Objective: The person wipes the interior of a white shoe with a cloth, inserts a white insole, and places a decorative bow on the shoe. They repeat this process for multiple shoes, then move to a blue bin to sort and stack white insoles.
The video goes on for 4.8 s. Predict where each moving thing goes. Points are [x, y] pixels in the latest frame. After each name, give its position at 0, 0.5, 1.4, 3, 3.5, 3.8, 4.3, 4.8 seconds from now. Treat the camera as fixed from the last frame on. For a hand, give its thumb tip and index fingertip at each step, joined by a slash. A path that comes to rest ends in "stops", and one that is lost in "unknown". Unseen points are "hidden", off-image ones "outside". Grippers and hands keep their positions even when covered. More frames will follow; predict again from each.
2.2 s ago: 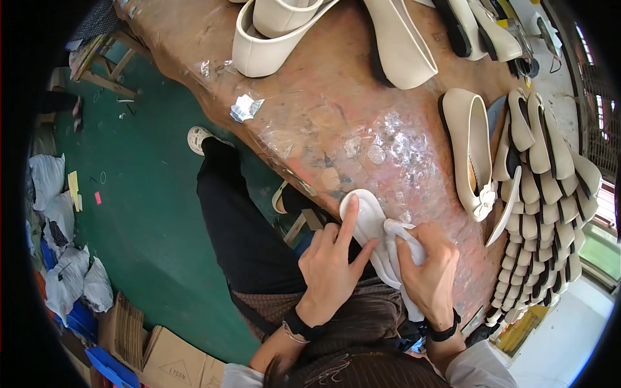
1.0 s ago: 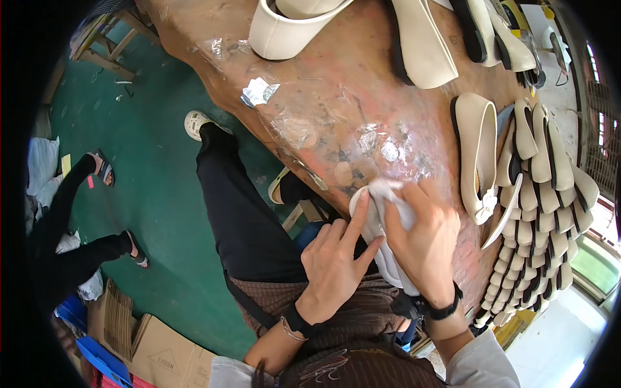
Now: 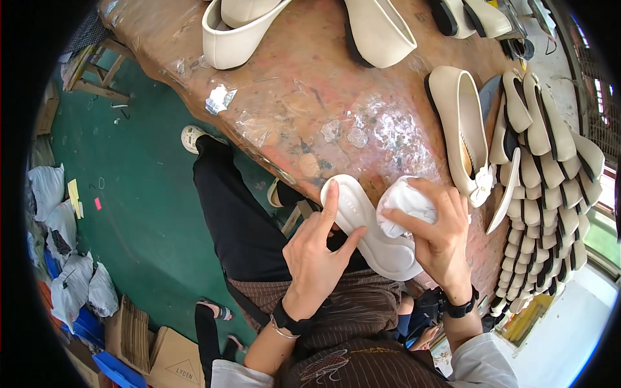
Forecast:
white cloth: [406, 206] [386, 177] [383, 167] [456, 127] [484, 229] [482, 224] [483, 235] [483, 235]
white insole: [370, 231] [371, 231] [372, 230] [370, 236] [370, 240] [386, 250] [413, 276] [404, 275]
left hand: [357, 231]/[331, 181] [360, 231]/[331, 180] [362, 230]/[326, 178] [352, 227]/[303, 176] [352, 224]/[309, 179] [376, 249]/[366, 223] [406, 284]/[406, 258] [398, 279]/[394, 257]
right hand: [415, 227]/[393, 213] [389, 212]/[373, 200] [382, 200]/[365, 184] [457, 157]/[454, 125] [487, 230]/[493, 216] [483, 231]/[492, 214] [431, 266]/[432, 255] [446, 239]/[440, 230]

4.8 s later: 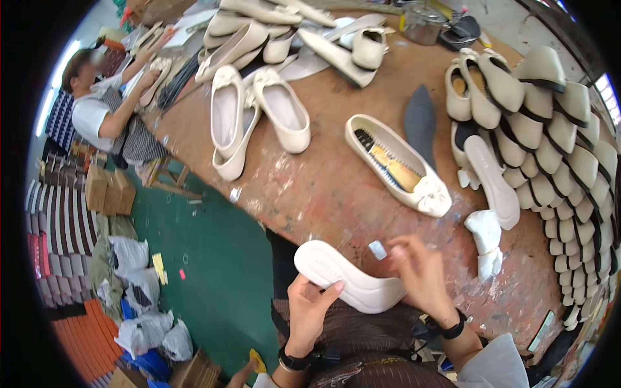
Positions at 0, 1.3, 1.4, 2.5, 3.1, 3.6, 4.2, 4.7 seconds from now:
white cloth: [486, 242] [486, 242] [486, 242] [486, 242] [486, 242] [486, 242] [486, 242] [485, 228]
white insole: [349, 281] [467, 300] [466, 302] [382, 236] [376, 235] [388, 227] [394, 233] [393, 232]
cream flat shoe with flower: [398, 165] [395, 199] [386, 214] [356, 235] [357, 238] [379, 236] [386, 239] [386, 245]
left hand: [342, 284]/[334, 266] [355, 212]/[351, 202] [344, 231]/[340, 223] [328, 276]/[299, 210] [317, 242]/[314, 226] [352, 284]/[349, 259] [362, 300]/[369, 274] [365, 301]/[370, 273]
right hand: [395, 250]/[394, 245] [483, 292]/[457, 282] [477, 300]/[457, 289] [341, 255]/[330, 237] [342, 262]/[329, 246] [418, 189]/[430, 179] [414, 228]/[419, 202] [486, 240]/[507, 221]

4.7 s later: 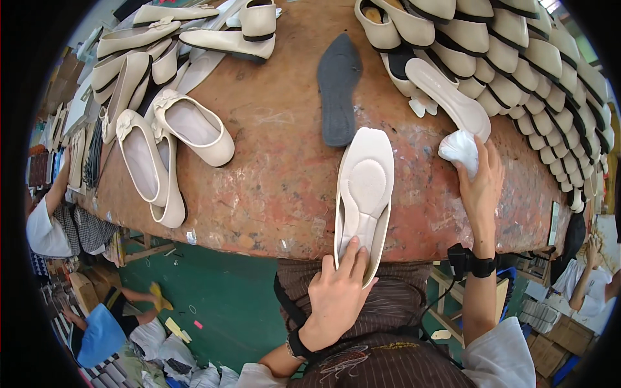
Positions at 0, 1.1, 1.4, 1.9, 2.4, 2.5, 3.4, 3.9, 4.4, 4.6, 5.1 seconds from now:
white cloth: [459, 151] [352, 217] [352, 206] [360, 225] [350, 204] [353, 216] [352, 218] [463, 168] [481, 185] stops
cream flower ornament: [422, 106] [422, 106] [422, 106] [422, 106] [422, 106] [422, 106] [422, 106] [422, 106] [418, 107] [415, 107] [301, 195]
left hand: [371, 280]/[362, 252] [347, 190]/[330, 173] [372, 286]/[328, 224] [376, 271]/[320, 223] [374, 270]/[318, 222] [375, 271]/[319, 223] [375, 269]/[317, 222] [371, 283]/[331, 224] [375, 256]/[357, 224] [354, 253]/[343, 224] [299, 200]/[304, 174]
right hand: [465, 163]/[479, 136] [367, 228]/[362, 212] [362, 216]/[357, 200] [372, 237]/[371, 226] [358, 213]/[359, 206] [363, 224]/[363, 216] [368, 226]/[361, 220] [459, 182]/[469, 159] [418, 130]/[422, 112] [411, 120]/[414, 115] [335, 196]/[318, 186]

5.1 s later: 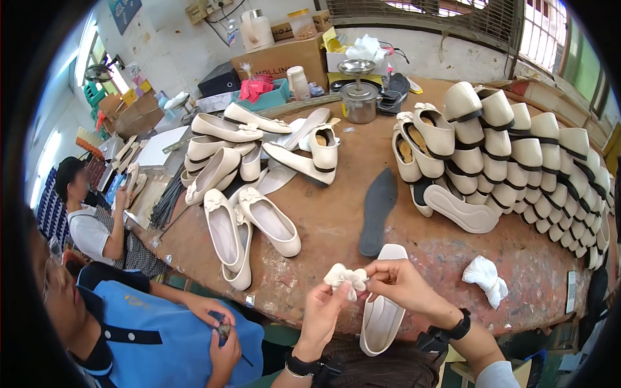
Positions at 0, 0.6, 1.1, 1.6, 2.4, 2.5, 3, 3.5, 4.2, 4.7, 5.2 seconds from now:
white insole: [384, 306] [384, 306] [384, 306] [384, 306] [384, 306] [384, 306] [384, 306] [385, 296] [388, 307] [394, 289] [396, 298]
cream flat shoe with flower: [383, 310] [383, 310] [383, 310] [383, 310] [383, 310] [383, 310] [383, 310] [385, 300] [388, 293] [392, 290] [392, 285]
cream flower ornament: [346, 280] [245, 313] [236, 326] [250, 348] [233, 366] [231, 368] [297, 291] stops
left hand: [344, 285]/[349, 271] [247, 323]/[250, 314] [237, 332]/[240, 318] [248, 357]/[246, 339] [226, 373]/[222, 362] [231, 373]/[224, 363] [326, 369]/[267, 357] [392, 344]/[352, 306] [398, 340]/[359, 305] [400, 340]/[360, 304] [399, 332]/[361, 300]
right hand: [367, 285]/[357, 278] [350, 163]/[348, 156] [375, 146]/[380, 147] [274, 355]/[261, 352] [274, 384]/[253, 380] outside [367, 333]/[350, 321] [392, 280]/[395, 249] [388, 292]/[387, 270] [387, 322]/[392, 293] [392, 281]/[395, 260]

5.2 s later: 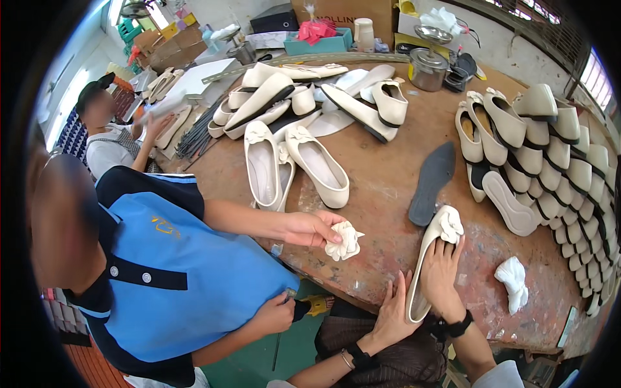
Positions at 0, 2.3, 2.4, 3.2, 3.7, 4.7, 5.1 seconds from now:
white insole: [330, 122] [330, 122] [330, 122] [324, 137] [469, 219] [475, 240] [428, 272]
cream flat shoe with flower: [359, 113] [359, 113] [359, 113] [359, 113] [358, 105] [367, 227] [380, 277]
cream flat shoe with flower: [262, 165] [275, 147] [275, 148] [234, 156] [241, 145] stops
left hand: [424, 313]/[399, 271] [292, 204]/[261, 178] [290, 204]/[261, 178] [234, 207]/[217, 182] [386, 144]/[372, 102] [343, 278]/[337, 273] [353, 315]/[338, 274]
right hand: [429, 257]/[438, 237] [339, 178]/[328, 176] [337, 163]/[329, 161] [343, 171]/[344, 157] [463, 247]/[454, 225] [496, 230]/[461, 236] [396, 306]/[388, 291]

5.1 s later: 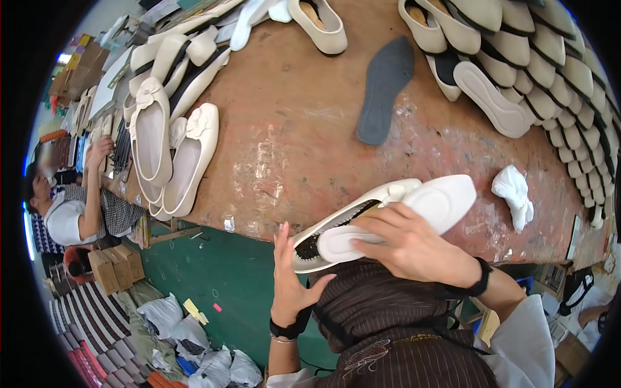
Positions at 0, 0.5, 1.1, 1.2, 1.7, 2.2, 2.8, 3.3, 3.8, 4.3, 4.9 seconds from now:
white insole: [403, 215] [369, 221] [370, 230] [364, 228] [363, 212] [368, 218] [367, 213] [371, 223] [240, 220] hidden hidden
cream flat shoe with flower: [349, 221] [342, 234] [345, 230] [345, 229] [366, 203] [368, 202] [366, 196] [368, 198] [252, 213] [99, 65] [95, 70]
cream flat shoe with flower: [318, 23] [318, 23] [318, 23] [318, 23] [318, 23] [318, 23] [318, 23] [318, 23] [318, 23] [303, 28] [318, 79]
left hand: [333, 272]/[295, 236] [344, 281]/[262, 249] [308, 258]/[304, 240] [306, 258]/[303, 243] [385, 274]/[376, 249] [394, 271]/[388, 247] [390, 266]/[390, 245] [390, 270]/[389, 243] [265, 324]/[262, 303] [113, 97]/[105, 81] [268, 43]/[260, 17]
right hand: [376, 256]/[361, 242] [341, 261]/[325, 249] [329, 269]/[313, 263] [340, 264]/[326, 255] [375, 192]/[367, 164] [369, 199]/[356, 170] [364, 199]/[363, 171] [360, 186]/[362, 169] [378, 125]/[356, 110] [312, 53]/[314, 41] [345, 125]/[344, 125]

